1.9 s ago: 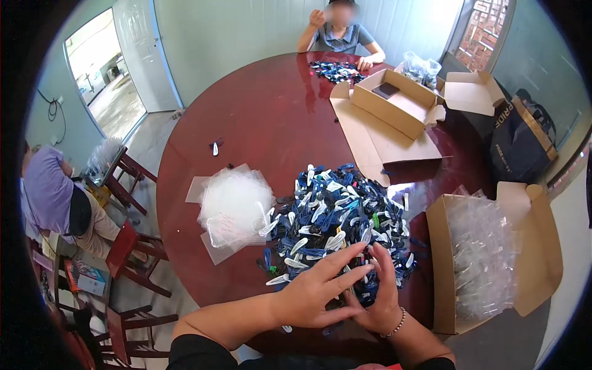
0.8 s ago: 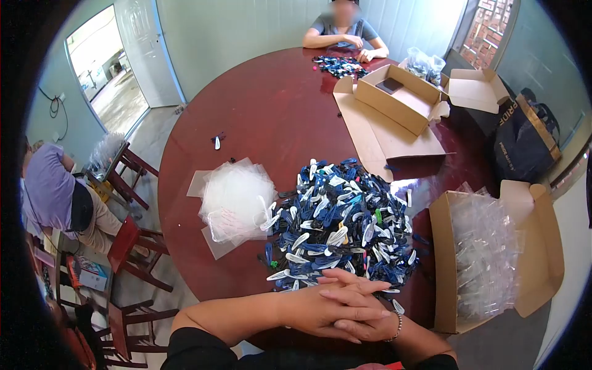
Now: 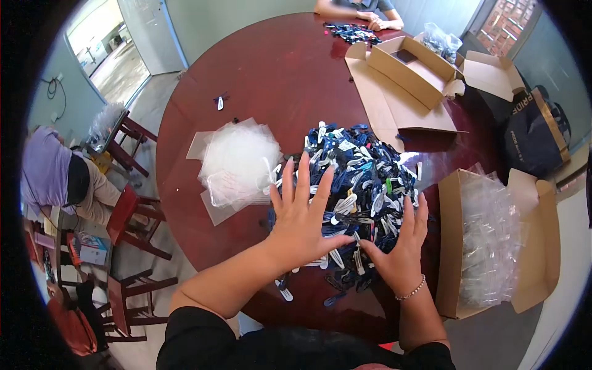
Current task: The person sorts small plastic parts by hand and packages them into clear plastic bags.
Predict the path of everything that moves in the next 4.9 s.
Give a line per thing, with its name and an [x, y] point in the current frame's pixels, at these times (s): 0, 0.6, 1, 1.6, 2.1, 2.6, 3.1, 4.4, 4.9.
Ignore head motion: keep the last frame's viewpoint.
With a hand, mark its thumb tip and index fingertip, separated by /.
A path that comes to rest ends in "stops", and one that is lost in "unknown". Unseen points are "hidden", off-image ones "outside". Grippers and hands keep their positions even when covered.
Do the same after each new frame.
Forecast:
pile of blue, black and white hair clips: [350, 203] [348, 202] [348, 204] [373, 239] [359, 223] [360, 221] [355, 203] [358, 200] [344, 209]
left hand: [343, 238]/[330, 169] [350, 238]/[367, 205] [356, 238]/[377, 213] [330, 254]/[341, 193] [312, 294]/[322, 251] [355, 233]/[365, 213] [357, 210]/[362, 187] [357, 212]/[363, 189] [354, 213]/[358, 190]
right hand: [365, 243]/[411, 199] [371, 233]/[374, 215] [377, 229]/[379, 215] [388, 282]/[416, 241] [345, 303]/[378, 260] [360, 238]/[370, 216] [367, 186]/[369, 178] [367, 189]/[368, 181] [368, 185]/[369, 172]

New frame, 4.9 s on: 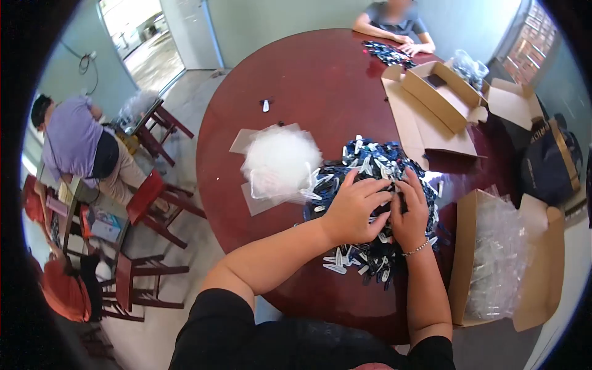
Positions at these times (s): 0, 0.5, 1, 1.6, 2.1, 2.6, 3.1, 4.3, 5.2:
small clear plastic bag: hidden hidden [291, 160] [317, 160] [358, 172] [384, 170] [395, 174] [392, 184] [383, 195]
left hand: [383, 216]/[389, 196] [332, 165]/[322, 155] [315, 159]/[302, 160] [320, 138]/[317, 146] [336, 138]/[338, 148] [355, 156]/[359, 163] [372, 178]/[373, 179] [371, 197]/[371, 193] [371, 210]/[368, 202]
right hand: [397, 194]/[399, 182] [390, 196]/[396, 184] [392, 196]/[396, 185] [392, 197]/[394, 189] [370, 216]/[379, 194] [400, 192]/[393, 187] [408, 188]/[407, 191] [402, 199]/[408, 182] [393, 204]/[389, 195]

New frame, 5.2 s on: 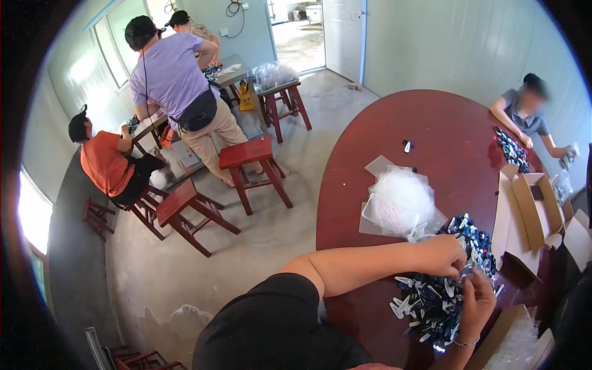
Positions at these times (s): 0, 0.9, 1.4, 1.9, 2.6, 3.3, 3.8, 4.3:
small clear plastic bag: [468, 271] [464, 271] [470, 269] [465, 268] [458, 291] [460, 279] [463, 283] [462, 287]
left hand: [454, 278]/[454, 271] [453, 272]/[458, 267] [456, 265]/[466, 257] [451, 253]/[467, 237] [439, 284]/[463, 278] [447, 277]/[464, 267] [446, 282]/[475, 271] [448, 286]/[475, 275]
right hand: [470, 282]/[471, 274] [467, 282]/[464, 274] [468, 279]/[468, 266] [459, 283]/[466, 265] [444, 293]/[444, 276] [452, 286]/[457, 269] [452, 289]/[451, 277] [451, 293]/[449, 280]

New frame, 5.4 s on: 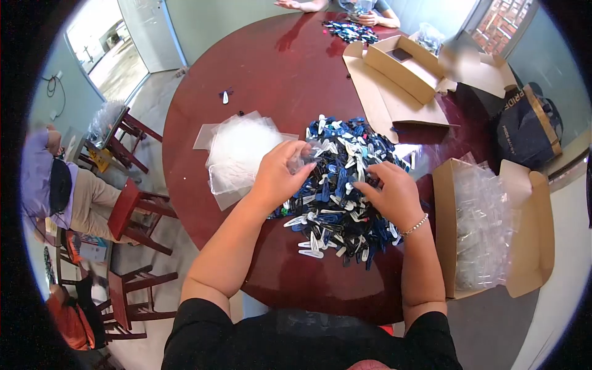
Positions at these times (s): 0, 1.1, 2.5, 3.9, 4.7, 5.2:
small clear plastic bag: [303, 157] [312, 169] [293, 149] [304, 156] [302, 149] [298, 146]
white snap hair clip: hidden [370, 161] [353, 162] [339, 168] hidden hidden
left hand: [312, 165]/[307, 148] [317, 179]/[318, 158] [307, 161]/[301, 144] [319, 172]/[319, 148] [309, 161]/[306, 145] [309, 162]/[309, 149]
right hand: [361, 185]/[370, 172] [369, 163]/[372, 161] [358, 164]/[356, 153] [343, 182]/[338, 168] [343, 174]/[342, 151] [357, 156]/[361, 153]

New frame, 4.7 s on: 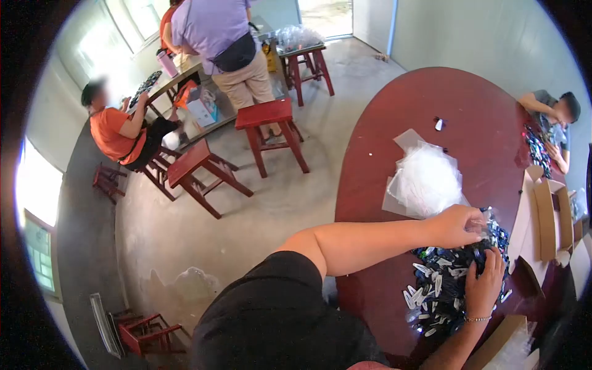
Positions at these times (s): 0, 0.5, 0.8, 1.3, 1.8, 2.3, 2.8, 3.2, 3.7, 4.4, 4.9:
small clear plastic bag: [477, 227] [477, 222] [475, 213] [466, 200] [470, 198] [474, 205] [473, 246] [478, 224] [479, 231] [472, 273] [479, 248]
white snap hair clip: hidden hidden [470, 228] [467, 211] [466, 213] [464, 221] hidden hidden hidden hidden hidden
small green plastic piece: [424, 251] [424, 251] [424, 251] [424, 251] [424, 251] [464, 260] [490, 255] hidden hidden hidden hidden
small black plastic piece: hidden hidden hidden hidden hidden hidden hidden hidden [445, 311] [475, 313] hidden
left hand: [475, 240]/[480, 226] [474, 240]/[480, 230] [484, 217]/[486, 219] [476, 184]/[483, 194] [479, 194]/[483, 202] [483, 206]/[484, 212] [469, 262]/[481, 248] [482, 237]/[486, 232] [481, 246]/[484, 240] [465, 290]/[483, 280] [472, 266]/[481, 258]
right hand: [477, 266]/[491, 251] [497, 264]/[500, 264] [496, 268]/[498, 270] [426, 284]/[435, 265] [454, 270]/[455, 267] [463, 265]/[467, 255] [492, 262]/[498, 252] [500, 278]/[506, 268] [443, 319]/[449, 312] [469, 315]/[481, 311] [432, 305]/[436, 296]

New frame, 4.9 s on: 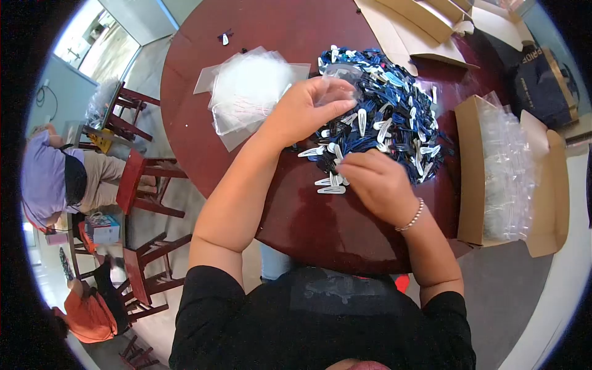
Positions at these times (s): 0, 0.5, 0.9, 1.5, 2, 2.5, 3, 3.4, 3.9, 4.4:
small clear plastic bag: [337, 87] [340, 89] [341, 95] [342, 98] [344, 100] [358, 119] [360, 111] [360, 115] [394, 152] [392, 144]
small pink plastic piece: hidden hidden hidden hidden hidden [400, 150] [391, 140] [390, 149] hidden hidden
left hand: [348, 107]/[352, 92] [352, 111]/[355, 94] [352, 113]/[355, 98] [352, 115]/[356, 99] [353, 117]/[358, 102] [366, 140]/[375, 122] [374, 119]/[389, 114] [362, 99]/[394, 111] [380, 164]/[395, 141] [380, 169]/[393, 157]
right hand: [351, 177]/[342, 167] [363, 161]/[361, 152] [420, 158]/[421, 151] [392, 164]/[395, 154] [390, 167]/[389, 156] [408, 156]/[410, 145] [425, 148]/[425, 137] [417, 146]/[416, 133] [423, 144]/[421, 141] [401, 161]/[411, 135]

